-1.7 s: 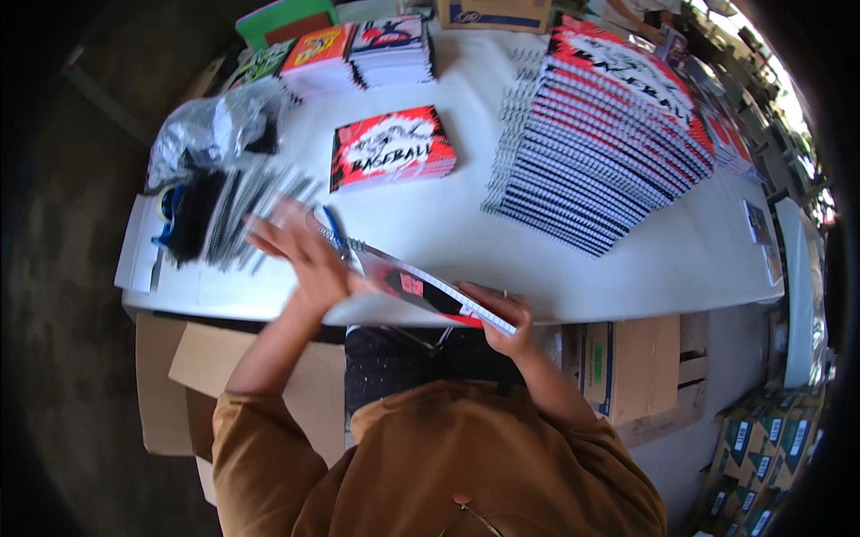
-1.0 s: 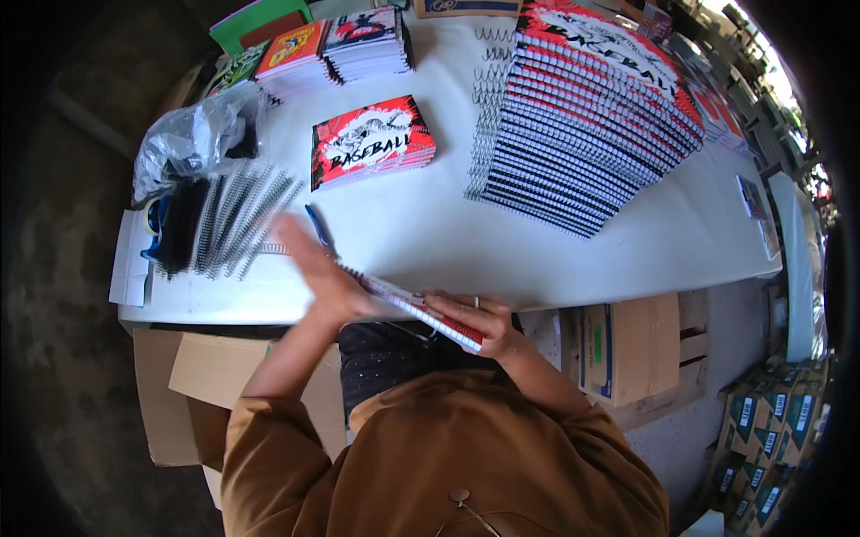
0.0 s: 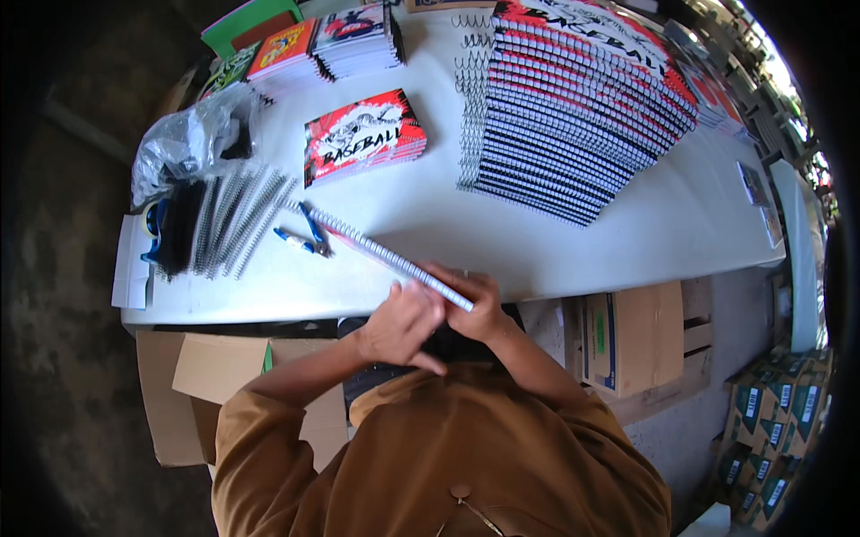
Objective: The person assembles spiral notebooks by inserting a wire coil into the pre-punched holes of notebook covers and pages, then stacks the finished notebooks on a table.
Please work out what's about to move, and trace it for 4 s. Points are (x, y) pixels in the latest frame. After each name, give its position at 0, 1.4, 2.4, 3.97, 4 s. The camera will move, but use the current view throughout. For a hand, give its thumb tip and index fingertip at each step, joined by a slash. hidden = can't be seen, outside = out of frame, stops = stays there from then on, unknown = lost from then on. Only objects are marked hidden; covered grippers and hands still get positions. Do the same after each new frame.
red baseball notebook: (390, 262) (509, 4) (599, 19) stops
red baseball notebook: (361, 132) hidden (365, 125) (419, 238) (418, 238)
wire spiral coil: (374, 248) (692, 32) hidden hidden hidden
left hand: (436, 345)/(424, 281) (450, 56)/(419, 15) (375, 155)/(375, 139) (335, 191)/(335, 233) (337, 191)/(336, 232)
right hand: (427, 294)/(415, 268) (680, 113)/(699, 87) (585, 200)/(622, 168) (483, 243)/(474, 224) (482, 244)/(473, 225)

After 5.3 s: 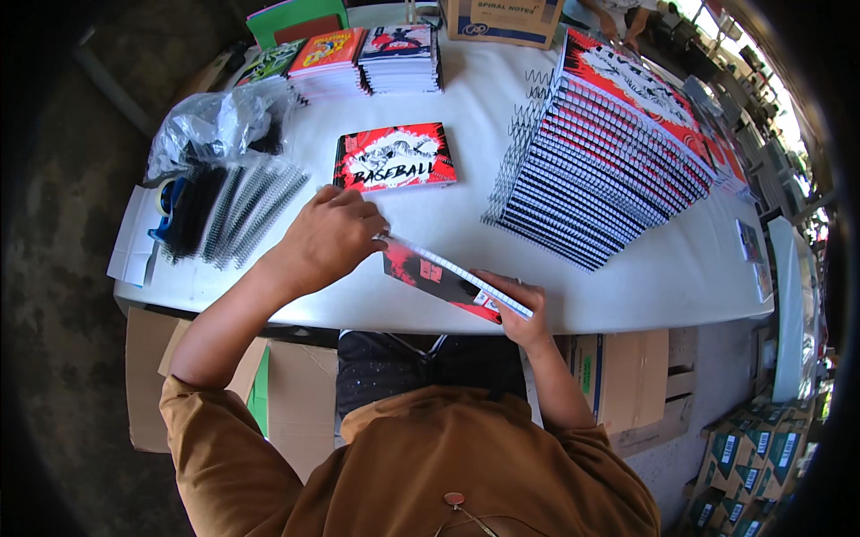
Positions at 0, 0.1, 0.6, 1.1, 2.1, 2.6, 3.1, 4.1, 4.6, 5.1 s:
red baseball notebook: (449, 279) (445, 281) (436, 296) (426, 308) (427, 300) (421, 305) (416, 287) (402, 279) (373, 280) (449, 302)
wire spiral coil: (382, 235) (379, 237) (306, 252) (338, 254) (315, 238) (350, 263) (377, 254) (400, 269) (389, 264) (361, 268)
left hand: (374, 243)/(378, 213) (378, 254)/(383, 206) (406, 302)/(345, 222) (398, 310)/(343, 244) (416, 252)/(379, 246) (403, 314)/(336, 235) (429, 363)/(440, 307) (477, 358)/(473, 294) (495, 307)/(493, 257) (487, 294)/(494, 261)
right hand: (490, 292)/(479, 271) (490, 294)/(477, 273) (470, 314)/(464, 295) (462, 324)/(458, 303) (459, 309)/(452, 283) (460, 319)/(446, 296) (458, 314)/(449, 292) (444, 316)/(442, 285) (442, 305)/(441, 291) (464, 290)/(463, 264)

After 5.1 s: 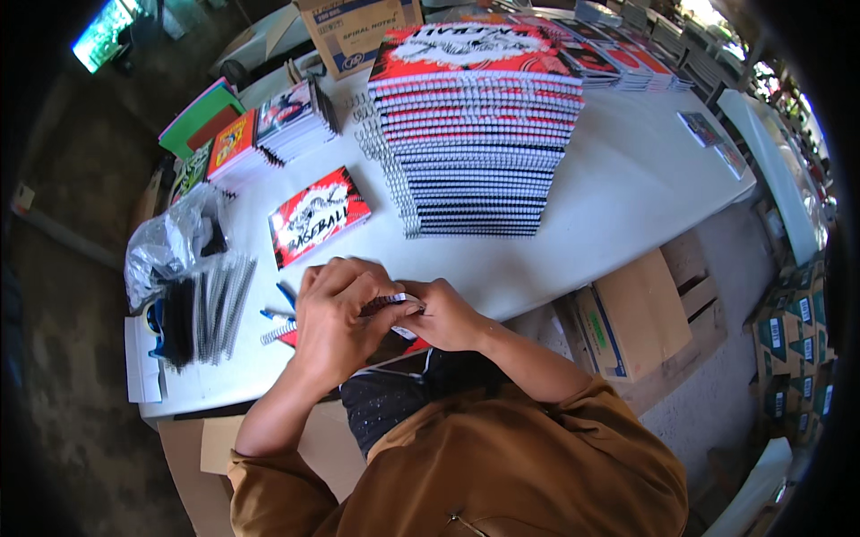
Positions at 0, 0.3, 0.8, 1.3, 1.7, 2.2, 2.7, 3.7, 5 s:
red baseball notebook: (376, 329) (466, 45) (470, 54) (474, 47) stops
red baseball notebook: (318, 216) (318, 216) (318, 216) (314, 219) (374, 294) (384, 294) (385, 294) (388, 295) (388, 310)
wire spiral coil: (289, 329) (469, 32) (467, 80) hidden hidden hidden hidden hidden hidden
wire spiral coil: hidden hidden hidden hidden hidden hidden (238, 297) (301, 300) (287, 350)
left hand: (399, 310)/(388, 281) (321, 74)/(304, 47) (353, 68)/(371, 94) (327, 253)/(325, 234) (270, 302)/(271, 297) (239, 291)/(232, 295) (239, 293)/(231, 295) (300, 292)/(309, 311) (296, 291)/(306, 312)
right hand: (390, 313)/(380, 291) (599, 80)/(600, 45) (578, 74)/(574, 52) (470, 256)/(496, 201) (415, 300)/(405, 284) (433, 290)/(425, 273) (432, 293)/(423, 274) (435, 290)/(424, 272) (435, 302)/(420, 292)

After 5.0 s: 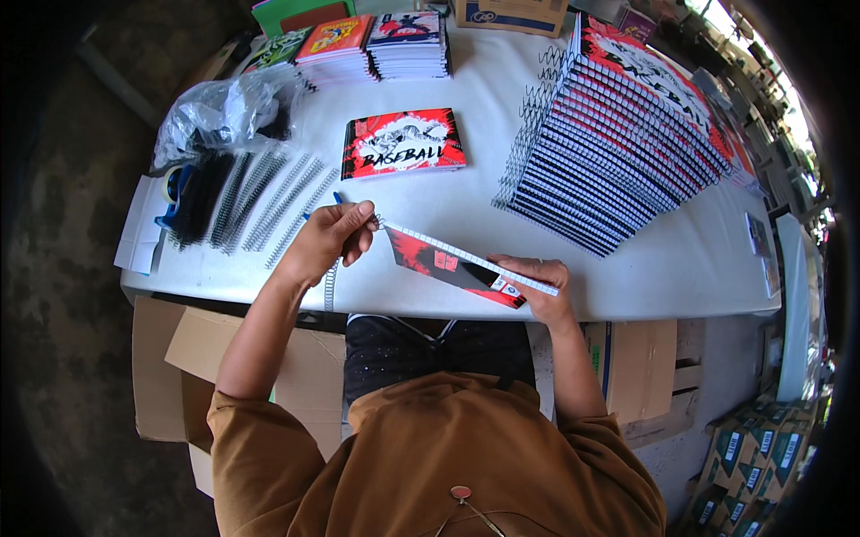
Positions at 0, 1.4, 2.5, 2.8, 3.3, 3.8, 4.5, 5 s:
red baseball notebook: (462, 267) (461, 267) (456, 282) (458, 280) (462, 286) (459, 288) (453, 292) (464, 264)
wire spiral coil: (332, 268) (328, 278) (296, 280) (369, 241) (355, 254) (360, 260) (358, 249) (342, 201)
left hand: (371, 209)/(370, 235) (380, 211)/(376, 234) (373, 256)/(380, 255) (373, 249)/(382, 240) (379, 271)/(384, 256) (373, 272)/(381, 254) (374, 259)/(378, 231) (379, 231)/(391, 211)
right hand: (506, 279)/(498, 262) (508, 286)/(499, 266) (501, 291)/(489, 273) (501, 290)/(490, 272) (506, 294)/(495, 281) (507, 300)/(495, 283) (498, 292)/(489, 276) (502, 280)/(498, 259)

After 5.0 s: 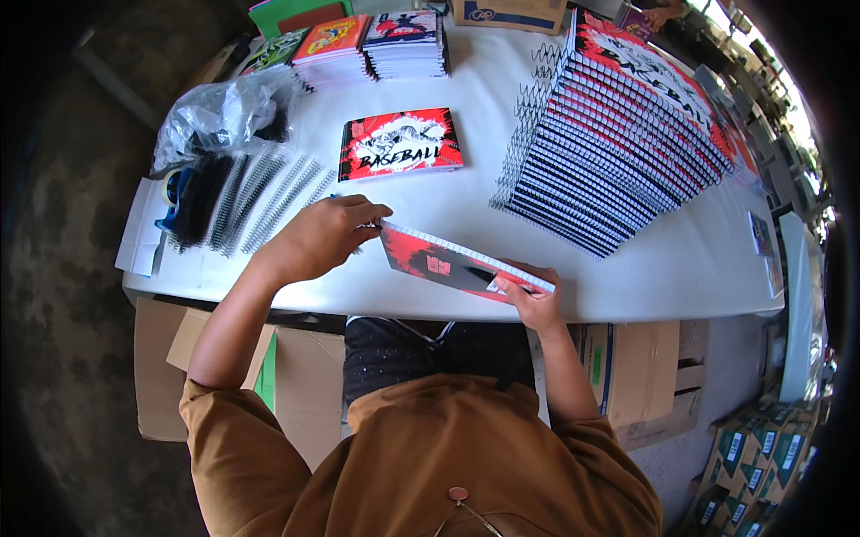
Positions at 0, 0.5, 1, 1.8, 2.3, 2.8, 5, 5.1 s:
red baseball notebook: (460, 266) (452, 267) (449, 270) (431, 278) (420, 292) (422, 285) (390, 285) (391, 293)
wire spiral coil: (336, 204) (288, 235) (368, 225) (342, 222) (332, 243) (324, 229) (356, 263) (355, 268)
left hand: (373, 234)/(385, 213) (377, 226)/(381, 202) (374, 240)/(371, 221) (408, 304)/(370, 223) (383, 282)/(302, 216) (396, 314)/(340, 247) (422, 339)/(370, 294) (426, 337)/(375, 283)
right hand: (499, 282)/(495, 261) (494, 286)/(484, 265) (496, 288)/(484, 266) (480, 296)/(471, 276) (467, 307)/(460, 287) (467, 301)/(459, 282) (433, 310)/(412, 283) (432, 310)/(413, 283)

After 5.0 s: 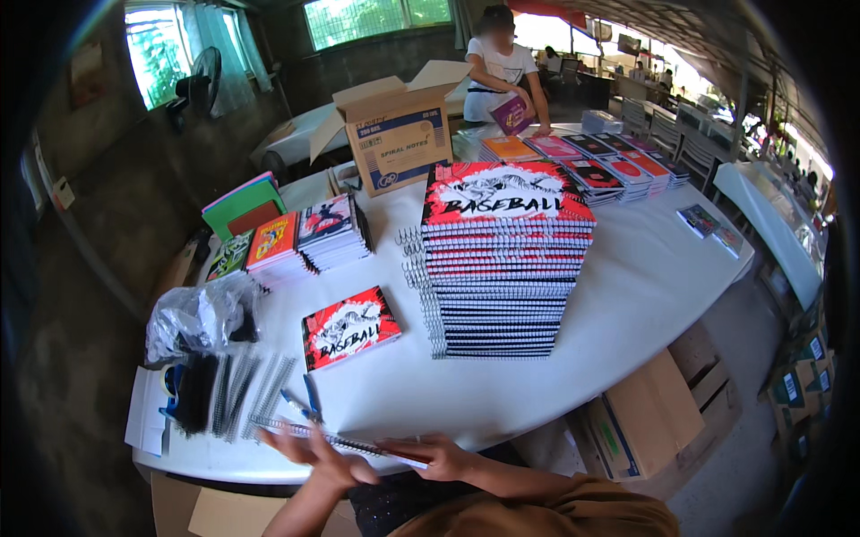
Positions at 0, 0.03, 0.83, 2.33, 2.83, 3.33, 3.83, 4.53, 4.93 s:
red baseball notebook: (365, 448) (369, 455) (358, 440) (505, 189) (495, 189) stops
red baseball notebook: (349, 328) (349, 328) (349, 328) (349, 328) (349, 328) (400, 436) (403, 396) stops
wire spiral coil: (329, 438) (330, 442) (349, 431) (507, 158) hidden hidden hidden hidden hidden
wire spiral coil: hidden hidden hidden hidden hidden (267, 401) (276, 389) (317, 383) (324, 388)
left hand: (405, 483)/(344, 458) (408, 481)/(345, 449) (444, 491)/(413, 444) (444, 194)/(426, 190) (359, 283)/(348, 276) (390, 453)/(390, 446) (278, 392)/(268, 392) (320, 388)/(326, 395) (323, 384)/(331, 404)
right hand: (410, 459)/(380, 443) (409, 459)/(381, 443) (397, 449)/(383, 428) (590, 209)/(586, 191) (600, 278)/(612, 251) (425, 439)/(415, 410) (442, 386)/(437, 369) (444, 388)/(437, 374) (447, 389)/(438, 377)

